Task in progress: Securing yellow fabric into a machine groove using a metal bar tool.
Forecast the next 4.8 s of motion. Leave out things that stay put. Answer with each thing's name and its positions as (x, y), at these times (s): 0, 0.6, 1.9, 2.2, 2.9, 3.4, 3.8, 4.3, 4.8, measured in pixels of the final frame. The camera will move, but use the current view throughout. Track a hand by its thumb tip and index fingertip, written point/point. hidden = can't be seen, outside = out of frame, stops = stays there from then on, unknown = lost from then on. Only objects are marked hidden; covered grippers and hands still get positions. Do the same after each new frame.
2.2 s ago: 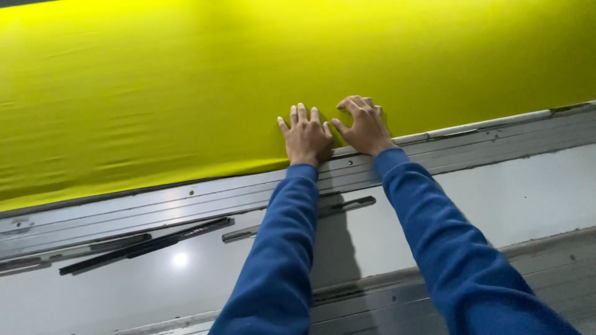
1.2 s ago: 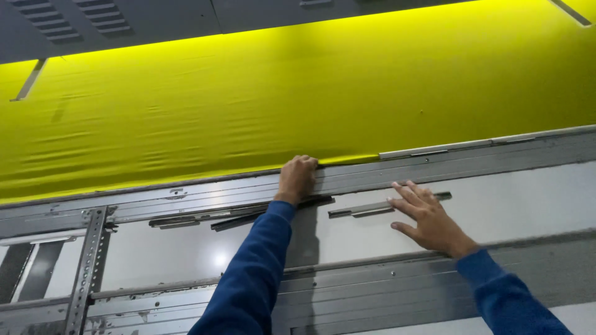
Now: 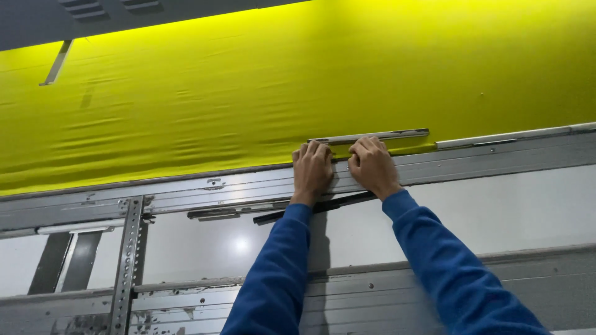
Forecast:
yellow fabric sheet: (298, 86) (295, 84) (329, 86) (344, 80) (313, 85) (313, 85) (313, 85) (242, 93) (234, 93)
silver metal clamp bar: (369, 137) (368, 135) (378, 154) stops
black clamp bar: (315, 208) (315, 208) (315, 208) (315, 208) (315, 208) (315, 208) (310, 219) (283, 154) (266, 152)
left hand: (332, 154)/(330, 154) (332, 168)/(333, 147) (330, 178)/(330, 167) (330, 174)/(328, 167) (329, 132)/(322, 115) (333, 136)/(324, 118) (334, 147)/(335, 135) (242, 171)/(244, 169) (241, 170)/(240, 164)
right hand: (353, 158)/(349, 154) (337, 154)/(335, 151) (345, 136)/(353, 147) (341, 138)/(350, 144) (368, 83)/(357, 107) (350, 143)/(353, 149) (311, 228)/(309, 219) (282, 157)/(278, 148) (249, 165)/(247, 165)

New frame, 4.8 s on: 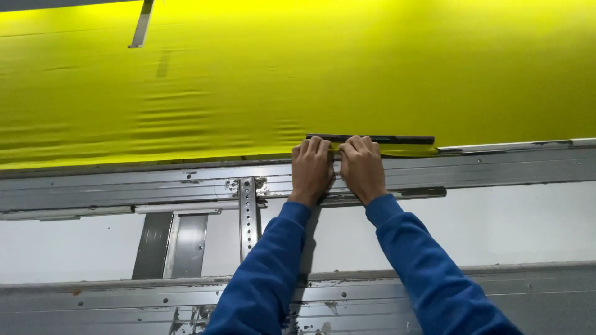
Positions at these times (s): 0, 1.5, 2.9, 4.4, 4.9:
yellow fabric sheet: (298, 76) (326, 78) (297, 72) (330, 82) (326, 75)
black clamp bar: (371, 140) (371, 152) (368, 135) (374, 155) (376, 153)
left hand: (330, 157)/(330, 151) (324, 172)/(325, 165) (324, 160)/(325, 147) (320, 169)/(323, 167) (340, 128)/(336, 110)
right hand: (344, 152)/(340, 152) (336, 126)/(352, 124) (332, 154)/(327, 151) (342, 128)/(347, 145) (344, 132)/(352, 123)

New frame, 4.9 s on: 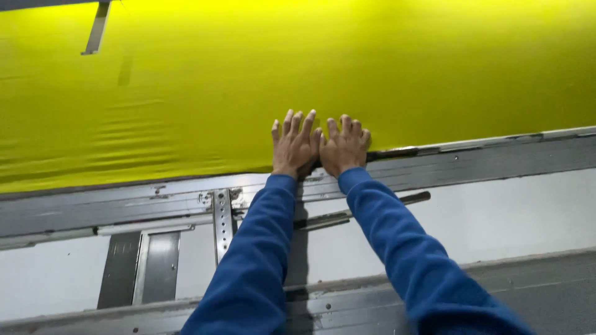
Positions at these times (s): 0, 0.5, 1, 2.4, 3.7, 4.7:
yellow fabric sheet: (298, 82) (298, 82) (298, 82) (200, 82) (128, 96) (140, 102)
worn black and silver clamp bar: (363, 210) (363, 210) (363, 210) (301, 178) (241, 147) (253, 169)
left hand: (317, 131)/(313, 113) (305, 132)/(300, 109) (311, 135)/(306, 129) (232, 171)/(231, 155) (201, 167)/(202, 166) (188, 183)/(197, 179)
right hand: (323, 136)/(330, 126) (343, 72)/(339, 100) (324, 137)/(334, 137) (287, 169)/(289, 161) (209, 166)/(208, 167) (221, 143)/(231, 154)

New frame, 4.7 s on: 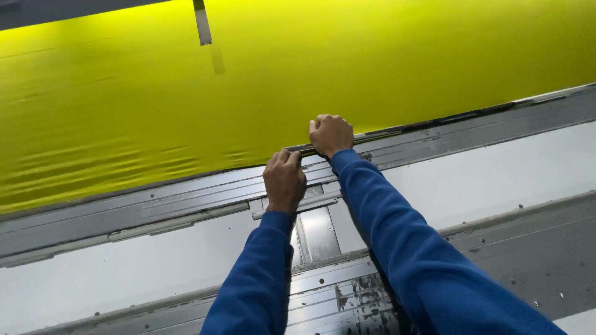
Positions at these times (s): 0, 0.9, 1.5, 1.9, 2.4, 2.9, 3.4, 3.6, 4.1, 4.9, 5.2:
yellow fabric sheet: (298, 76) (288, 75) (288, 75) (288, 75) (288, 75) (288, 75) (288, 75) (288, 75) (288, 75) (150, 93) (144, 97)
white clamp bar: (298, 205) (298, 205) (298, 205) (298, 205) (298, 205) (298, 205) (298, 205) (309, 202) (292, 187) (231, 150) (227, 150)
left hand: (295, 160)/(300, 156) (303, 117)/(297, 100) (297, 122)/(290, 105) (296, 119)/(289, 107) (294, 121)/(290, 110) (299, 124)/(292, 117) (286, 164)/(284, 147) (258, 173)/(256, 156) (231, 181)/(233, 165) (195, 157)/(201, 160) (187, 161)/(188, 160)
right hand: (311, 122)/(319, 132) (307, 127)/(314, 111) (398, 38)/(393, 83) (311, 120)/(320, 131) (332, 104)/(335, 125) (320, 117)/(327, 105) (301, 135)/(313, 126) (303, 210)/(300, 181) (291, 189)/(279, 174) (207, 168)/(207, 166) (201, 174)/(208, 173)

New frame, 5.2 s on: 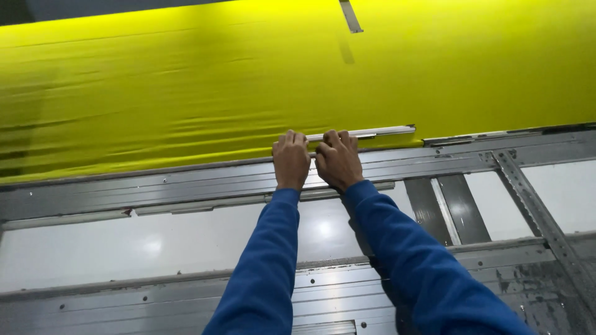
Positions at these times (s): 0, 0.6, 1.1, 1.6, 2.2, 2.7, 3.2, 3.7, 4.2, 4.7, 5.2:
yellow fabric sheet: (298, 76) (297, 79) (292, 77) (290, 77) (284, 83) (292, 80) (288, 84) (310, 82) stops
white clamp bar: (359, 134) (359, 132) (357, 132) (357, 132) (360, 133) (366, 146) stops
left hand: (305, 142)/(304, 142) (302, 143)/(304, 145) (307, 148)/(309, 143) (312, 156)/(312, 150) (314, 166)/(316, 161) (311, 163)/(315, 157) (317, 163)/(317, 160) (331, 117)/(323, 104) (319, 111)/(307, 106) (319, 112)/(310, 111) (323, 122)/(315, 123)
right hand: (317, 155)/(322, 156) (313, 156)/(316, 156) (317, 151)/(314, 138) (318, 159)/(316, 151) (326, 113)/(335, 122) (336, 122)/(339, 137) (336, 128)/(339, 138) (331, 127)/(339, 119) (330, 131)/(332, 121) (362, 107)/(364, 132) (336, 130)/(348, 114)

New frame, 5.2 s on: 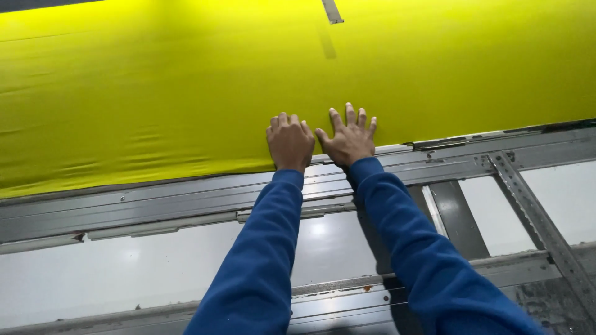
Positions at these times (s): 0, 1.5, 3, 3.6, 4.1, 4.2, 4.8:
yellow fabric sheet: (298, 82) (298, 82) (255, 74) (255, 76) (261, 77) (262, 78) (247, 81)
light grey clamp bar: (304, 209) (317, 215) (231, 150) (235, 151) (235, 151) (235, 151) (250, 153)
left hand: (304, 123)/(296, 124) (245, 187)/(240, 167) (206, 162)/(208, 155) (193, 167)/(199, 160) (193, 173)/(198, 172) (196, 177)/(198, 177) (194, 185)/(197, 182)
right hand: (318, 131)/(331, 114) (328, 216)/(324, 204) (215, 168)/(214, 166) (214, 176)/(209, 162) (213, 183)/(205, 169) (211, 185)/(205, 174) (214, 128)/(231, 141)

